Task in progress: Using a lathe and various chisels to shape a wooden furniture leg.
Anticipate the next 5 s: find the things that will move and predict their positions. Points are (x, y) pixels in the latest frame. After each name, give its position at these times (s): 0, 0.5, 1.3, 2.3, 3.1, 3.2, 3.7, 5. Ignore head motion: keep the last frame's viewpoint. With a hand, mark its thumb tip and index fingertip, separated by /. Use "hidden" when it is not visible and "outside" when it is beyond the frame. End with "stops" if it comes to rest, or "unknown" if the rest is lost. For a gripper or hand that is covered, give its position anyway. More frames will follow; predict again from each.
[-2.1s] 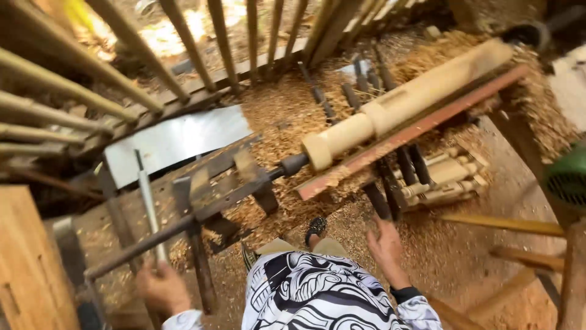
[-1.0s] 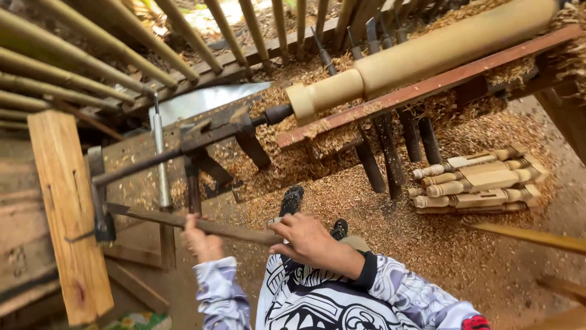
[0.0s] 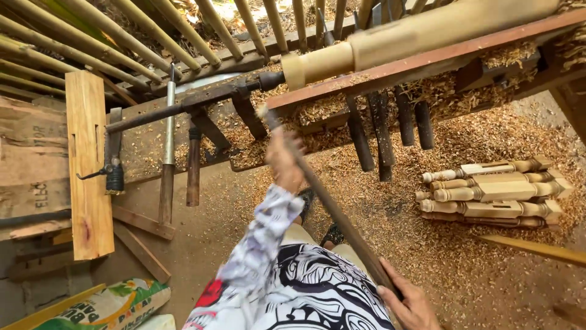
long chisel with dark wooden handle: (328, 204) (342, 194) (345, 184) (345, 180) (345, 185) stops
left hand: (278, 134)/(288, 132) (302, 105)/(314, 111) (312, 88)/(319, 102) (310, 92)/(319, 103) (307, 92)/(317, 100) (308, 92)/(317, 100) (314, 89)/(322, 101) (314, 88)/(323, 100)
right hand: (383, 289)/(387, 263) (383, 297)/(384, 271) (389, 289)/(384, 269) (391, 287)/(390, 265) (385, 289)/(388, 264) (383, 290)/(386, 265) (386, 297)/(382, 276) (384, 297)/(382, 276)

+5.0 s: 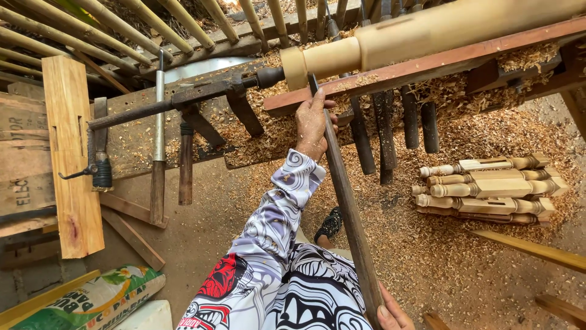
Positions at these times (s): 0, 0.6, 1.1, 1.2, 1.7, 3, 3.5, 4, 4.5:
right hand: (382, 307)/(379, 284) (394, 300)/(398, 274) (389, 300)/(392, 272) (386, 302)/(390, 275) (383, 305)/(378, 282) (380, 308)/(381, 284) (376, 309)/(379, 284) stops

